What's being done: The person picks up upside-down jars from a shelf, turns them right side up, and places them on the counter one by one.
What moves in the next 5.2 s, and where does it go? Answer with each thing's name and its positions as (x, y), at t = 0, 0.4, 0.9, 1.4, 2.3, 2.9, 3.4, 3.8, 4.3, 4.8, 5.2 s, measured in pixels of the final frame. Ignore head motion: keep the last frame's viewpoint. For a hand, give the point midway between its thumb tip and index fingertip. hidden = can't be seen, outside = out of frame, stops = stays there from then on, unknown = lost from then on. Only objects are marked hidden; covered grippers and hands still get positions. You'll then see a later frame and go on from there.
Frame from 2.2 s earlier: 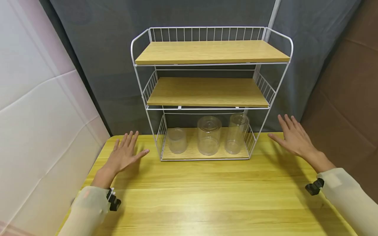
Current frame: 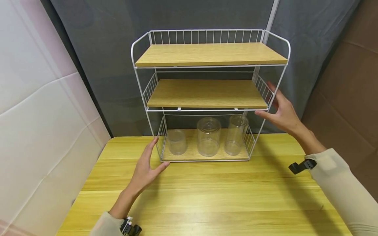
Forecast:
short frosted plastic jar: (177, 142) (177, 142) (177, 142) (177, 142) (178, 142) (177, 142) (180, 144) (182, 145) (186, 148) (193, 149) (201, 147)
left hand: (156, 149) (162, 144) (166, 138) (168, 136) (169, 136) (168, 137) (172, 138) (173, 139) (175, 142) (179, 143) (184, 140)
right hand: (253, 98) (251, 99) (251, 99) (251, 99) (250, 100) (251, 99) (253, 100) (257, 108) (254, 131) (227, 153) (216, 153)

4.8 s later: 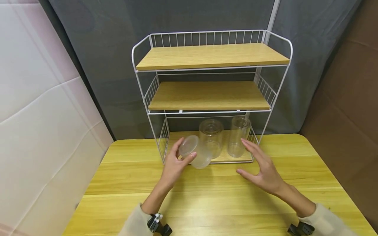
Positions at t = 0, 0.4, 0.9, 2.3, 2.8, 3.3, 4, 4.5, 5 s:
short frosted plastic jar: (195, 151) (203, 149) (212, 148) (231, 153) (244, 159) (256, 164) (267, 167) (270, 169) (270, 168)
left hand: (181, 145) (186, 143) (192, 142) (167, 135) (143, 121) (140, 108) (149, 100) stops
right hand: (230, 155) (218, 155) (214, 152) (228, 151) (236, 155) (246, 160) (256, 162) (260, 165) (260, 162)

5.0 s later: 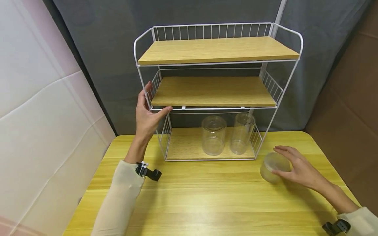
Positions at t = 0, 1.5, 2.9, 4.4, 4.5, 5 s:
tall narrow clear jar: (242, 134) (242, 134) (241, 134) (237, 145) stops
left hand: (153, 96) (154, 98) (154, 98) (148, 103) (145, 105) (164, 125)
right hand: (264, 160) (235, 126) (233, 122) (235, 134) (235, 134) (240, 134)

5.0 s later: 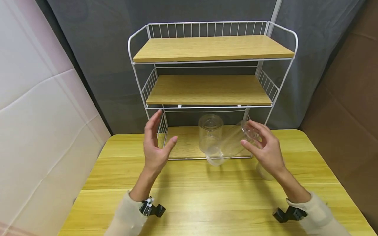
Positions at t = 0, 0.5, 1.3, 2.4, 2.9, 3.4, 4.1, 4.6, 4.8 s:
tall narrow clear jar: (232, 144) (227, 141) (218, 140) (199, 147) (186, 151) (174, 157) (167, 161) stops
left hand: (160, 124) (189, 144) (190, 149) (176, 147) (170, 147) (164, 149) (159, 152) stops
right hand: (237, 132) (238, 129) (234, 129) (255, 126) (261, 108) (257, 99) (253, 95) stops

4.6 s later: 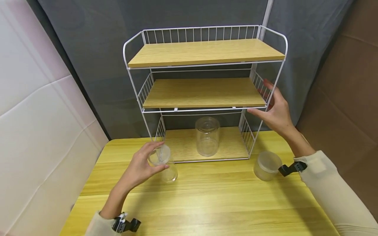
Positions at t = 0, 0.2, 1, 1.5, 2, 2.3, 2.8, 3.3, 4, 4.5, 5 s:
large wide clear jar: (207, 136) (207, 136) (207, 136) (207, 136) (207, 136) (207, 136) (207, 136) (207, 137) (206, 137) (209, 139) (215, 142)
left hand: (159, 154) (157, 154) (158, 149) (174, 140) (192, 135) (194, 130) (196, 127) (198, 126) (196, 127) (196, 128) (196, 130)
right hand: (248, 97) (248, 97) (248, 96) (249, 97) (248, 98) (247, 97) (248, 97) (248, 97) (248, 97) (254, 103) (254, 124)

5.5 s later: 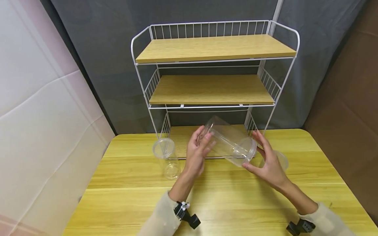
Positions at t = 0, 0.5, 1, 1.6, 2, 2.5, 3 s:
large wide clear jar: (229, 141) (231, 143) (233, 142) (231, 155) (225, 162) (223, 165) (223, 165)
left hand: (199, 130) (197, 134) (201, 142) (209, 160) (209, 165) stops
right hand: (241, 148) (240, 149) (245, 142) (225, 150) (217, 159) (214, 161) (214, 162)

